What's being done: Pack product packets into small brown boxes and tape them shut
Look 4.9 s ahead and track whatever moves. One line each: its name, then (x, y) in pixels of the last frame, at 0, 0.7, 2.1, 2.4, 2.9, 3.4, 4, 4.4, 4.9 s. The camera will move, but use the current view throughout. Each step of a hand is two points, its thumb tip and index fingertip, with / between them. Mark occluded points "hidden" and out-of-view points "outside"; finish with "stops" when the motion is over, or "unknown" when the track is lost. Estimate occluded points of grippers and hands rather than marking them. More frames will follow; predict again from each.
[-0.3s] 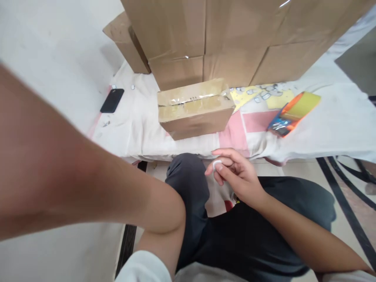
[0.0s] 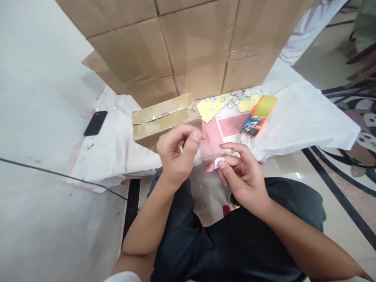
small white sticker: (219, 163) (223, 137) (219, 143) (217, 139) (210, 142) (207, 140) (199, 131) (197, 128) (196, 131)
left hand: (198, 130)/(203, 134) (222, 135)/(221, 138) (210, 147)/(214, 147) (215, 142)/(218, 139) (207, 142)/(208, 144) (204, 137)/(204, 142) (197, 131)/(198, 130) (194, 128)/(199, 130) (193, 129)/(196, 133)
right hand: (220, 163)/(221, 148) (225, 159)/(224, 136) (220, 140)/(221, 155) (219, 141)/(215, 150) (210, 140)/(210, 150) (207, 140)/(204, 143) (198, 132)/(195, 135) (196, 128)/(194, 134) (193, 129)/(195, 138)

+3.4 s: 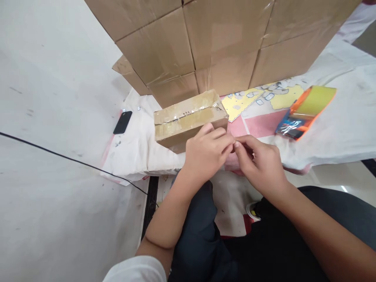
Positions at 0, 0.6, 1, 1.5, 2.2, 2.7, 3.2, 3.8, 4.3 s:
small white sticker: (234, 144) (225, 134) (224, 131) (222, 133) (222, 132) (220, 129) (223, 132) hidden hidden
left hand: (232, 141)/(230, 146) (223, 134)/(224, 133) (220, 130)/(226, 132) (219, 131)/(221, 135) (219, 132)/(224, 133) (216, 131)/(220, 133) (218, 132)/(218, 136) (132, 115)/(135, 121) unknown
right hand: (235, 145)/(231, 147) (223, 135)/(220, 138) (222, 130)/(219, 137) (219, 132)/(220, 141) (223, 128)/(222, 140) (223, 132)/(221, 141) (227, 134)/(220, 137) (235, 124)/(225, 122) (247, 120)/(238, 120)

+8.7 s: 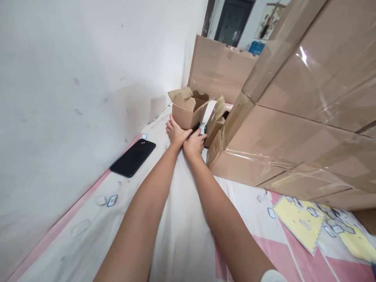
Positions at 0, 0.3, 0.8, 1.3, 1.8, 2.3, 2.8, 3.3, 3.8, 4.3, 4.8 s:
small brown box with notched flaps: (189, 109) (189, 108) (189, 108) (189, 107) (181, 101) (234, 139) outside (351, 239) (310, 240) outside outside
white and green product packet: (203, 129) (202, 128) (199, 130) (198, 130) (192, 127) (204, 173) outside outside outside hidden hidden
left hand: (189, 131)/(171, 115) (189, 130)/(171, 115) (189, 130)/(172, 115) (188, 132)/(171, 114) (177, 129)/(158, 107) unknown
right hand: (189, 137)/(198, 131) (189, 138)/(200, 131) (190, 137)/(204, 131) (189, 137)/(200, 130) (181, 137)/(191, 126) (149, 240)/(181, 166) outside outside outside unknown

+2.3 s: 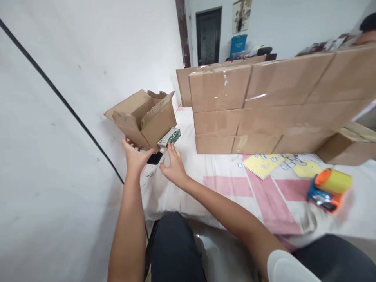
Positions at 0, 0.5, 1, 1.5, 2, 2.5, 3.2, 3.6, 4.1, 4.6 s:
small brown box with notched flaps: (194, 128) (245, 152) (253, 155) (243, 165) (256, 175) (265, 193) (270, 189) (273, 186) (276, 184) (278, 188)
white and green product packet: (169, 139) (248, 195) (268, 187) (271, 193) outside (258, 192) (243, 188) (261, 190) hidden hidden
right hand: (162, 163)/(168, 143) (223, 233)/(237, 199) (257, 217)/(256, 194) (255, 197)/(258, 188) outside (268, 204)/(264, 184) (249, 191)/(245, 185) (326, 174)/(312, 176) (331, 180)/(302, 174) (311, 167)/(294, 166)

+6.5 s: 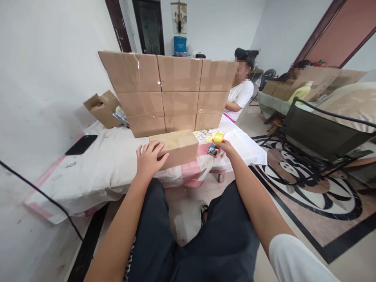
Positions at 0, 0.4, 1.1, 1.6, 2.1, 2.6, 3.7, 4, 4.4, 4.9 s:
orange and blue tape dispenser: (216, 144) (213, 141) (206, 147) (202, 150) (203, 152) (203, 153) (212, 145) (214, 144) (212, 146) (215, 146)
strip of clear tape: hidden hidden hidden hidden hidden hidden (214, 167) (216, 167) (213, 166) (207, 165)
left hand: (167, 153)/(166, 144) (194, 161)/(198, 158) (206, 162)/(208, 154) (206, 162)/(205, 160) (202, 165)/(205, 160) (200, 160)/(200, 163) (215, 178)/(212, 182) (216, 181)/(212, 187) (214, 179)/(210, 184) (206, 171)/(208, 174)
right hand: (214, 140)/(215, 141) (213, 142)/(214, 142) (212, 147)/(213, 147) (206, 150)/(208, 151) (205, 148)/(204, 147) (207, 144)/(210, 148) (223, 133)/(218, 139) (226, 131)/(217, 136) (220, 134)/(217, 139) unknown

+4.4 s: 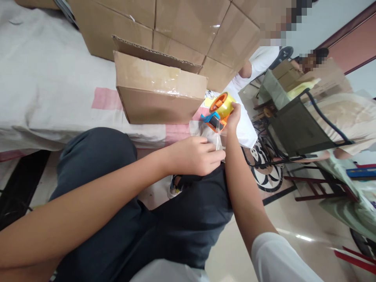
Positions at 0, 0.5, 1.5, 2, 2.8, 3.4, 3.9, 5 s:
orange and blue tape dispenser: (218, 112) (222, 112) (230, 113) (236, 110) (241, 110) (239, 104) (240, 103) (233, 102)
strip of clear tape: (214, 139) (214, 135) (208, 131) (206, 131) (211, 129) (216, 127) (208, 126) (202, 105)
left hand: (220, 158)/(209, 161) (212, 144)/(210, 148) (207, 129)/(211, 126) (202, 130)/(201, 117) (205, 136)/(203, 134) (213, 128)/(210, 129) (198, 129)/(196, 131) (198, 117)/(195, 118)

